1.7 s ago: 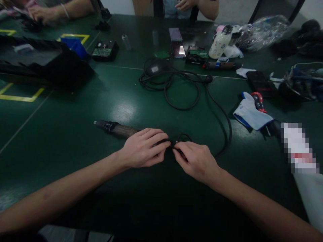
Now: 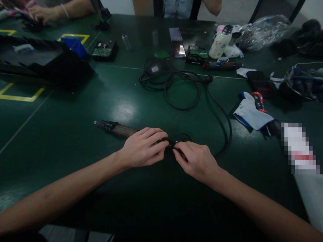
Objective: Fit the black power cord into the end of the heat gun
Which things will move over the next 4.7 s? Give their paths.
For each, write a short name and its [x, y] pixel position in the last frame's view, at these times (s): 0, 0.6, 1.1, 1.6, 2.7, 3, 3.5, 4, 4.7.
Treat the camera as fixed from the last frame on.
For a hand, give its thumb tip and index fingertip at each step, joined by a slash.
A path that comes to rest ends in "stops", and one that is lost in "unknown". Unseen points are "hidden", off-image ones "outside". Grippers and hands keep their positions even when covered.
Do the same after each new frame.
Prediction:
black and brown heat gun: [129, 132] [129, 133] [130, 132] [130, 132] [129, 133] [129, 133] [122, 126] [63, 114] [42, 120]
left hand: [163, 149]/[170, 143] [163, 150]/[171, 143] [163, 149]/[170, 143] [163, 151]/[171, 144] [165, 150]/[171, 144] [166, 148]/[172, 143] [160, 133]/[163, 130] [108, 94]/[107, 93] [94, 97]/[89, 96]
right hand: [176, 152]/[175, 149] [175, 152]/[175, 149] [176, 152]/[175, 148] [175, 152]/[175, 149] [175, 152]/[174, 149] [175, 153]/[173, 150] [180, 148]/[173, 137] [183, 145]/[175, 132] [182, 146]/[175, 134]

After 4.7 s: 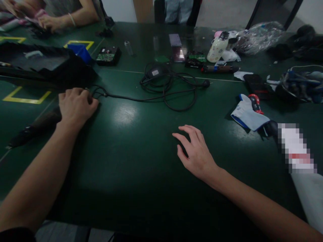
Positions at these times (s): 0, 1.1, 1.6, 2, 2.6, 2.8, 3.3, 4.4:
black and brown heat gun: [50, 120] [119, 116] [120, 117] [130, 125] [127, 124] [124, 122] [132, 132] [130, 130]
left hand: [98, 99]/[93, 98] [165, 147]/[167, 141] [136, 132]/[140, 120] [156, 141]/[155, 130] [158, 132]/[156, 122] [156, 129]/[153, 119] [166, 143]/[166, 130] [165, 137]/[164, 125]
right hand: [181, 145]/[173, 134] [175, 149]/[172, 144] [177, 149]/[175, 145] [176, 148]/[174, 144] [183, 144]/[181, 139] [181, 143]/[179, 141] [184, 140]/[183, 141] [177, 143]/[177, 153]

